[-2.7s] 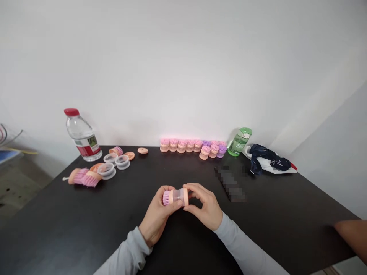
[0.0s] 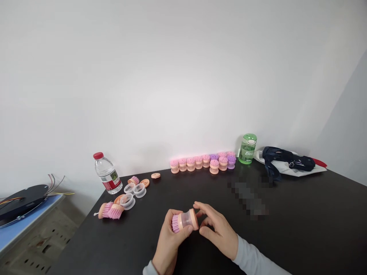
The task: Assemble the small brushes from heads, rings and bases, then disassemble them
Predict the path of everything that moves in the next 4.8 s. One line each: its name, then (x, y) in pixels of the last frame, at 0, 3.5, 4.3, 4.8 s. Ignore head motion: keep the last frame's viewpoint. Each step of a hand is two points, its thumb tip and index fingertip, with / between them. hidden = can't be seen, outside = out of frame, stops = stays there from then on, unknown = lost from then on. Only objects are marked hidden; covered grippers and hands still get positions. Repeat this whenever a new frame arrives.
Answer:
pink brush head with clear ring: (181, 222) (205, 166) stops
peach brush base: (194, 219) (205, 173) stops
pink brush head: (106, 211) (128, 204) (199, 224) (198, 223)
clear plastic ring: (127, 202) (127, 202) (127, 202) (167, 199)
pink brush head: (116, 212) (116, 212) (150, 209) (140, 190)
left hand: (194, 226)/(184, 218) (134, 203)/(134, 193) (148, 209)/(152, 200) (168, 205)/(167, 192)
right hand: (198, 229)/(193, 205) (202, 246)/(193, 225) (203, 224)/(206, 225) (204, 218)/(198, 220)

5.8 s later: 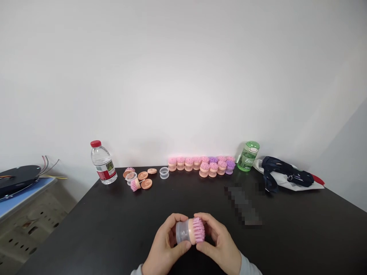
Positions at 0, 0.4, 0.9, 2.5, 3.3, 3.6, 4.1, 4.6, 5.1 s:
pink brush head: (196, 231) (199, 238) (199, 232) (196, 232) (182, 225) (159, 215) (135, 211) (141, 215) (163, 234)
clear plastic ring: (182, 232) (185, 236) (186, 235) (183, 234) (193, 234) (171, 217) (148, 207) (154, 209) (176, 232)
peach brush base: (146, 183) (146, 183) (146, 183) (146, 183) (146, 183) (146, 183) (145, 185) (170, 205) (186, 233)
left hand: (194, 245)/(189, 224) (194, 248)/(192, 229) (197, 251)/(191, 226) (196, 248)/(189, 227) (193, 240)/(188, 220) (170, 220)/(160, 206) (148, 210)/(140, 205) (156, 213)/(149, 206) (178, 242)/(174, 224)
right hand: (196, 246)/(194, 219) (202, 252)/(195, 234) (204, 250)/(199, 219) (196, 246)/(194, 223) (194, 247)/(193, 218) (195, 231)/(188, 216) (146, 191)/(145, 183) (175, 212)/(166, 195) (186, 245)/(182, 224)

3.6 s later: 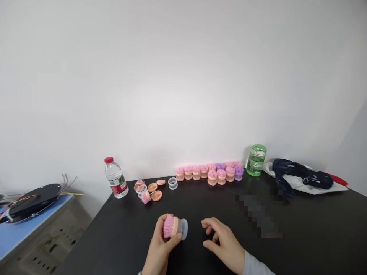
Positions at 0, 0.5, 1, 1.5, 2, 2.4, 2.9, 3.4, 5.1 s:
pink brush head: (170, 227) (146, 224) (152, 227) (176, 246) (176, 247) (181, 250) (183, 253) (180, 245) (203, 175)
clear plastic ring: (182, 228) (159, 219) (166, 221) (189, 244) (188, 249) (193, 250) (197, 250) (192, 244) (203, 180)
peach brush base: (157, 196) (153, 197) (179, 217) (197, 245) (195, 248) (201, 248) (205, 249) (199, 241) (204, 183)
clear plastic ring: (173, 183) (173, 183) (173, 183) (173, 183) (173, 183) (173, 183) (173, 183) (173, 183) (187, 217)
peach brush base: (152, 187) (152, 187) (152, 187) (152, 187) (152, 187) (152, 187) (152, 187) (152, 187) (165, 205)
left hand: (182, 232)/(171, 217) (160, 222)/(151, 218) (168, 225)/(161, 218) (191, 255)/(186, 236) (190, 252)/(191, 248) (199, 270)/(191, 244) (198, 266)/(192, 242) (195, 258)/(188, 234) (192, 228)/(191, 207)
right hand: (209, 244)/(200, 228) (156, 203)/(155, 195) (187, 223)/(176, 206) (200, 258)/(194, 236) (200, 258)/(190, 240) (198, 258)/(200, 247) (200, 234)/(200, 254) (197, 251)/(194, 230) (208, 252)/(201, 243)

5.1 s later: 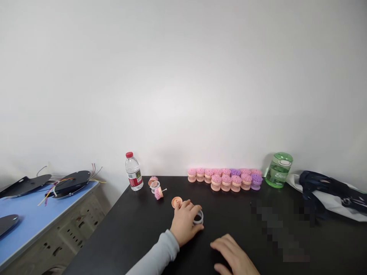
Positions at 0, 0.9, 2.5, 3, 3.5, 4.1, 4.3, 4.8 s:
clear plastic ring: (198, 218) (207, 257) (198, 249) hidden hidden (195, 247) (198, 250) (198, 250)
peach brush base: hidden (200, 219) (211, 247) (213, 247) (211, 248) (205, 248) (207, 251) (207, 250)
left hand: (202, 230)/(202, 209) (201, 245)/(195, 230) (209, 261)/(204, 239) unknown
right hand: (218, 258)/(211, 247) (198, 226)/(194, 214) (210, 267)/(205, 234) (208, 273)/(203, 236) (210, 266)/(204, 237) (210, 271)/(207, 234) (210, 260)/(208, 234) (207, 260)/(205, 238)

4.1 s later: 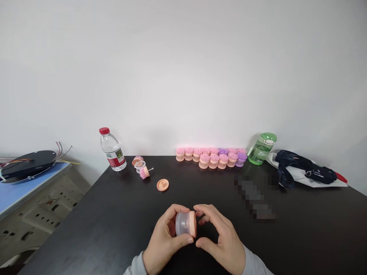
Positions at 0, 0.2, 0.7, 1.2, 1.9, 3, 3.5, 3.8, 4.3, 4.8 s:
pink brush head: (144, 173) (144, 173) (144, 173) (144, 173) (144, 173) hidden (177, 209) (184, 214) (198, 217) (201, 219)
clear plastic ring: (182, 224) (185, 226) (185, 226) (186, 226) (180, 216) (176, 215) (175, 219) (174, 214) (187, 215) (189, 217)
peach brush base: (193, 225) (195, 227) (195, 225) (195, 226) (181, 219) (175, 221) (176, 225) (172, 216) (179, 215) (181, 216)
left hand: (197, 240)/(189, 214) (198, 244)/(189, 217) (198, 245)/(189, 217) (198, 247)/(192, 221) (183, 233)/(185, 210) unknown
right hand: (197, 245)/(195, 211) (197, 233)/(195, 210) (193, 233)/(192, 213) (194, 232)/(193, 212) (194, 229)/(191, 214) (201, 220)/(197, 204) (202, 223)/(196, 206) (201, 225)/(195, 208) (200, 228)/(192, 210) (200, 229)/(196, 214)

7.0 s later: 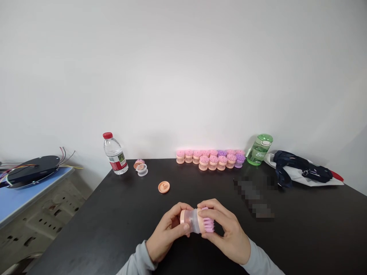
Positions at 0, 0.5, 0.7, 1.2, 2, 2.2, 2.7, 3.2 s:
pink brush head: (206, 221) (206, 223) (205, 223) (205, 225) (210, 221) (211, 228) (210, 231) (206, 224)
clear plastic ring: (193, 221) (193, 222) (193, 221) (192, 223) (193, 219) (194, 218) (198, 231) (194, 226)
peach brush base: (183, 220) (183, 221) (183, 221) (184, 223) (184, 220) (185, 219) (190, 231) (187, 227)
left hand: (191, 225)/(195, 214) (193, 230)/(193, 215) (194, 231)/(194, 215) (194, 247)/(193, 217) (197, 239)/(193, 215) (196, 233)/(192, 212) (203, 244)/(202, 225) (209, 237)/(203, 217)
right hand: (204, 231)/(198, 218) (202, 233)/(199, 214) (202, 233)/(198, 215) (200, 236)/(197, 216) (198, 232)/(198, 202) (198, 223)/(200, 204) (200, 217)/(201, 205) (204, 214)/(198, 202)

